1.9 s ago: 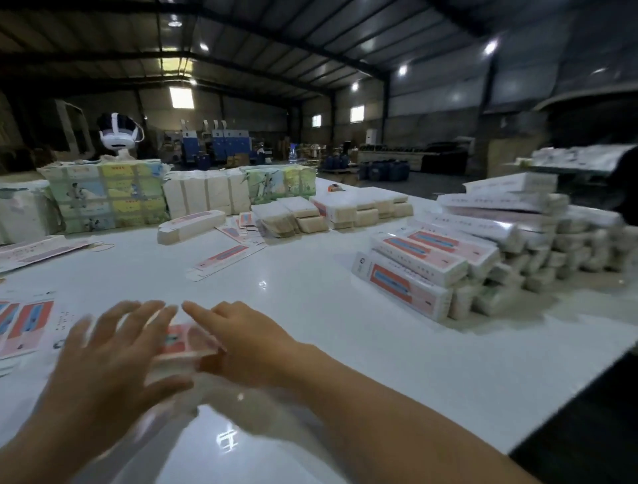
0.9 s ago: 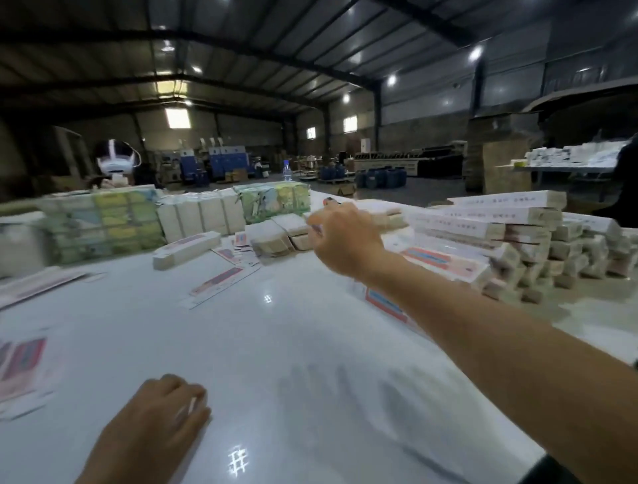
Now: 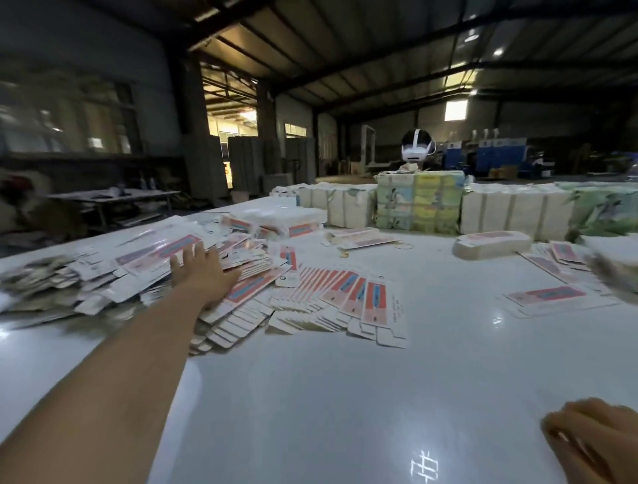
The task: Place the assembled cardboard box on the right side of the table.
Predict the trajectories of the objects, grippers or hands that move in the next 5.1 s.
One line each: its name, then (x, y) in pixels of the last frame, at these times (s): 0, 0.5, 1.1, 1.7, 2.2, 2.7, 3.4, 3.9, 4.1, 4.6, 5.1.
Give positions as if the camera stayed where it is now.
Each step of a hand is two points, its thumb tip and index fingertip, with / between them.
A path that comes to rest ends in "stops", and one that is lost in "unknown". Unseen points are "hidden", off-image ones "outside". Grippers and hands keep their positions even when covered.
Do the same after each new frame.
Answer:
pink and white toothbrush box: hidden hidden (526, 409) (523, 409) (509, 419) (518, 432) (522, 424) (483, 403) (482, 405) (500, 421) (491, 418)

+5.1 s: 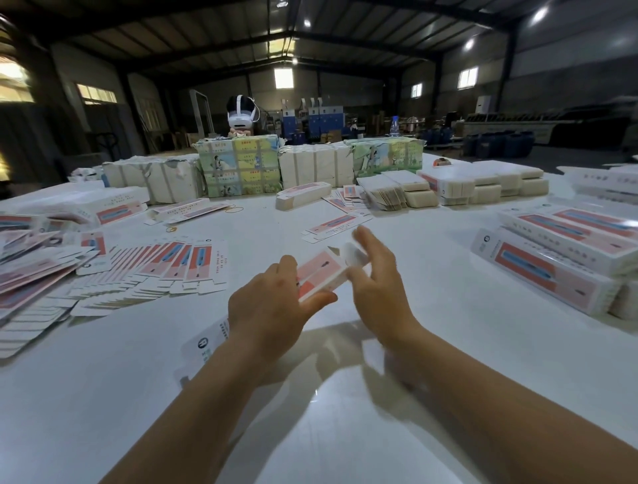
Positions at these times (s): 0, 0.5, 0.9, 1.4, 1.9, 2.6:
left hand: (333, 288)/(295, 275) (339, 298)/(305, 286) (338, 299)/(301, 277) (333, 310)/(298, 281) (346, 294)/(303, 275) (329, 306)/(293, 275)
right hand: (348, 260)/(357, 223) (336, 270)/(339, 285) (340, 270)/(327, 278) (353, 271)/(332, 277) (344, 261)/(341, 279) (321, 292)/(323, 237)

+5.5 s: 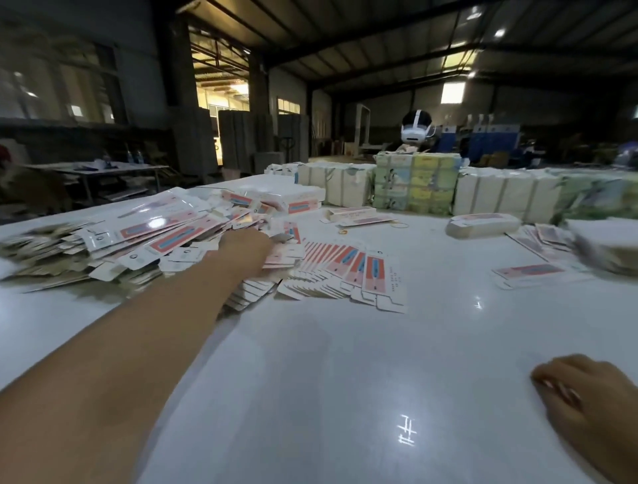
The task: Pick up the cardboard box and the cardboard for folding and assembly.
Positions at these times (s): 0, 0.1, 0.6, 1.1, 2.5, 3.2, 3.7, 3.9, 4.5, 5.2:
pink and white toothbrush box with barcode: hidden (287, 249) (605, 349) (523, 367) (515, 382) (487, 369) (484, 372) (476, 369) (485, 374) (481, 372)

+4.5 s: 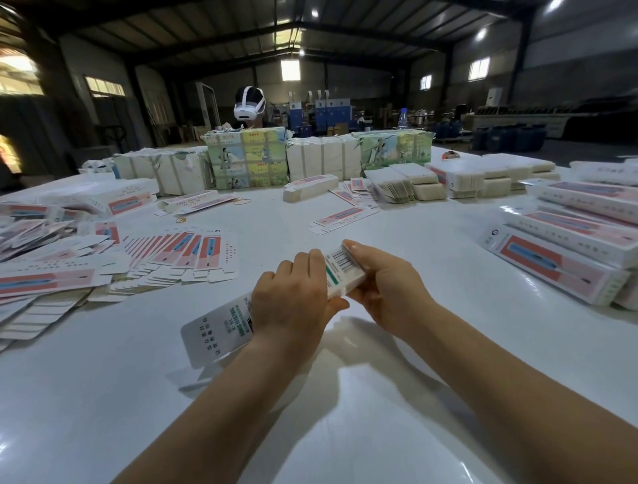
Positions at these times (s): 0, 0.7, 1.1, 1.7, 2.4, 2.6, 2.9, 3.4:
pink and white toothbrush box with barcode: (274, 302) (270, 302) (271, 306) (269, 304) (267, 301) (264, 306) (261, 311) (263, 307)
left hand: (337, 312)/(301, 269) (331, 316)/(301, 267) (333, 325)/(306, 272) (328, 317)/(304, 266) (328, 311)/(301, 261) (325, 314)/(295, 267) (338, 293)/(299, 249) (326, 316)/(295, 267)
right hand: (345, 246)/(337, 251) (353, 254)/(328, 266) (354, 259)/(338, 267) (351, 266)/(339, 260) (346, 249)/(337, 251) (345, 265)/(326, 254) (343, 254)/(331, 269) (351, 268)/(345, 271)

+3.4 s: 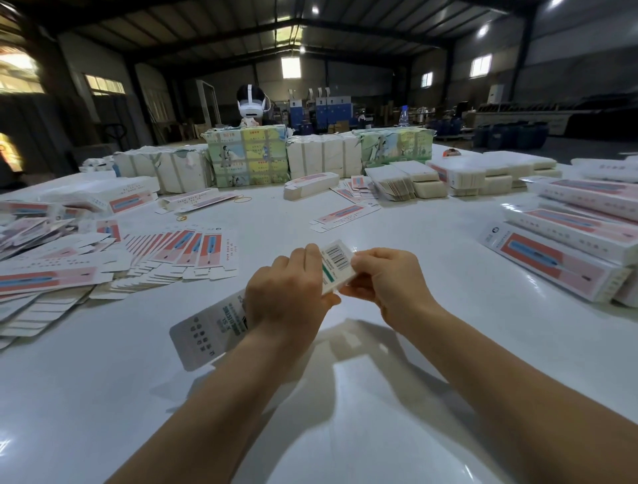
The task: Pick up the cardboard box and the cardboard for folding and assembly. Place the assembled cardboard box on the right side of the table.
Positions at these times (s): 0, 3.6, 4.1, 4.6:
left hand: (327, 313)/(296, 265) (348, 308)/(342, 312) unknown
right hand: (352, 266)/(346, 268) (358, 292)/(351, 301) unknown

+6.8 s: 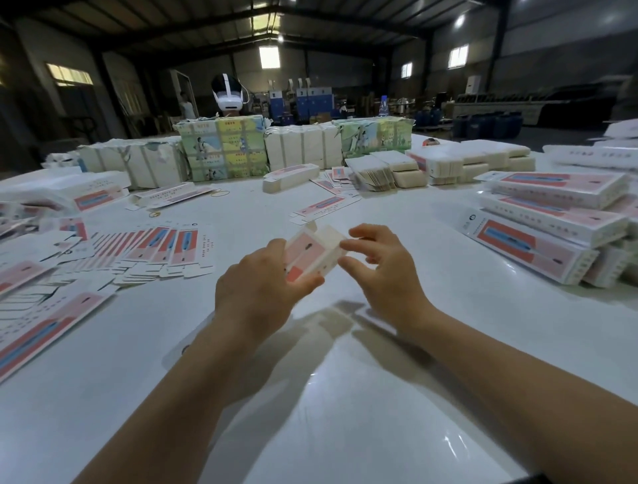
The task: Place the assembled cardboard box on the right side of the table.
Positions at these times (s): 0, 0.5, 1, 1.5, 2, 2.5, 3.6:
pink and white toothbrush box: (264, 287) (272, 303) (267, 309) (268, 313) (268, 309) (269, 306) (252, 311)
left hand: (321, 271)/(288, 251) (332, 293)/(310, 264) (334, 283)/(303, 270) (343, 291)/(313, 271) (339, 287)/(310, 249) (343, 288)/(313, 237) (331, 287)/(299, 242)
right hand: (340, 257)/(337, 244) (338, 276)/(327, 262) (332, 270)/(330, 224) (341, 261)/(339, 271) (339, 260)/(325, 263) (353, 265)/(332, 252) (324, 285)/(319, 280)

